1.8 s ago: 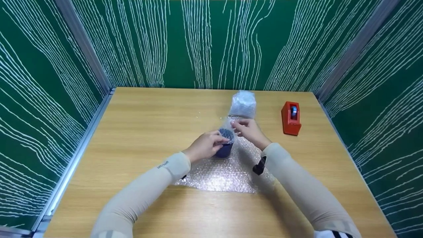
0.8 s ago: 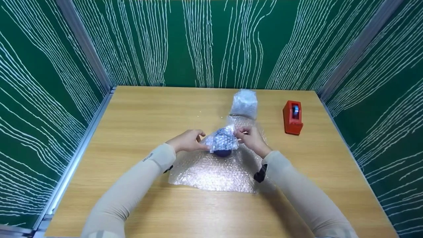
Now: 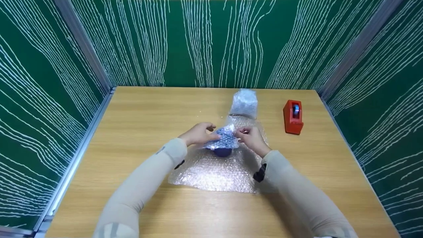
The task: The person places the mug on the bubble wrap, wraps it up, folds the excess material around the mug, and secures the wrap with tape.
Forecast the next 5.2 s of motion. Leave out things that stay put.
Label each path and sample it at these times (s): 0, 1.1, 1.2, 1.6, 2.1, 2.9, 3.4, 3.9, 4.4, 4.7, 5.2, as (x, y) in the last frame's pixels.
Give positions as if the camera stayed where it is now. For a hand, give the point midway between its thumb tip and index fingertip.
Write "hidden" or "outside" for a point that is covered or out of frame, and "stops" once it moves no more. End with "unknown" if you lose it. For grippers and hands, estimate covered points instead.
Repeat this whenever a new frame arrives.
dark blue mug: (223, 147) (223, 147) (223, 147) (223, 147) (223, 147) (223, 147) (223, 147) (223, 147) (225, 144) (222, 143) (215, 142)
left hand: (227, 131) (233, 133) (233, 133) (232, 133) (229, 133) (229, 130) (231, 133) (231, 135) (226, 134) (224, 133) (217, 133)
right hand: (244, 132) (236, 118) (237, 118) (239, 118) (240, 122) (241, 129) (241, 129) (243, 130) (250, 137) (253, 146) (259, 161)

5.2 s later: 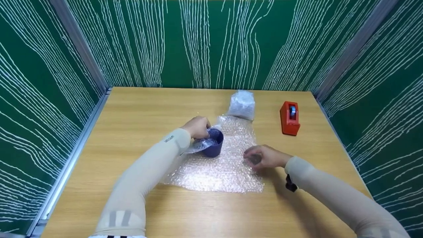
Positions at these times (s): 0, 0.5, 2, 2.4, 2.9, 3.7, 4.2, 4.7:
bubble wrap sheet: (223, 163) (223, 163) (218, 162) (217, 162) (211, 160) (202, 155) stops
left hand: (215, 135) (215, 135) (216, 135) (216, 135) (216, 135) (217, 124) (218, 122) (213, 126)
right hand: (256, 162) (264, 171) (256, 153) (251, 147) (244, 138) (233, 125) (225, 122) (223, 125)

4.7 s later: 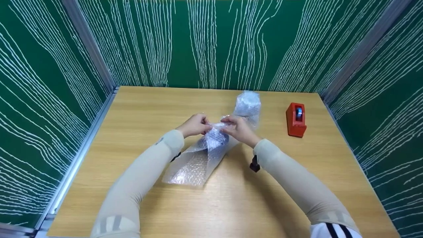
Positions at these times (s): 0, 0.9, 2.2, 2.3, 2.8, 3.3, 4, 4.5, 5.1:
bubble wrap sheet: (208, 153) (207, 154) (207, 153) (206, 153) (207, 153) (212, 157) (217, 160) stops
left hand: (219, 126) (218, 126) (222, 133) (223, 133) (220, 133) (221, 136) (223, 136) (224, 133) (227, 133)
right hand: (229, 125) (228, 141) (230, 149) (230, 150) (231, 149) (236, 149) (237, 147) (237, 137) (233, 131)

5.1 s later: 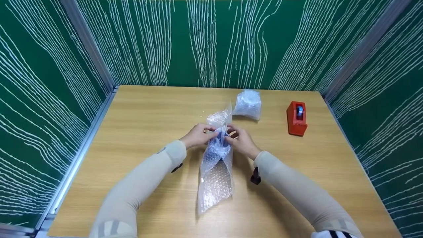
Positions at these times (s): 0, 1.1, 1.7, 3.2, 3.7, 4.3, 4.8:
right hand: (233, 130) (238, 134) (239, 134) (234, 124) stops

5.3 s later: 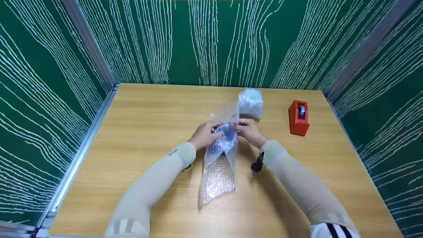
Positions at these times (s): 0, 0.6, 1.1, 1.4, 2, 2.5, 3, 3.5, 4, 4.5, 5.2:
left hand: (231, 127) (226, 123) (223, 118) (230, 120) (231, 126) (231, 128) (229, 131) (230, 137) (233, 135) (235, 131) (236, 131)
right hand: (237, 123) (238, 126) (237, 124) (236, 126) (239, 127) (237, 137) (237, 142) (236, 144) (237, 143) (237, 136) (238, 139)

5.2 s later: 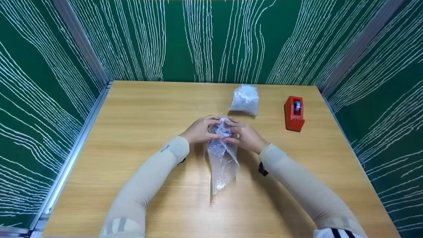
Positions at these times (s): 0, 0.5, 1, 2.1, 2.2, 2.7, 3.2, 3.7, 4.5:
bubble wrap sheet: (223, 151) (222, 151) (222, 145) (220, 146) (220, 146) (220, 144) (224, 138) (224, 132) (225, 128)
right hand: (234, 136) (234, 135) (242, 134) (232, 159) (231, 160) (233, 153) (237, 135) (237, 131) (239, 122)

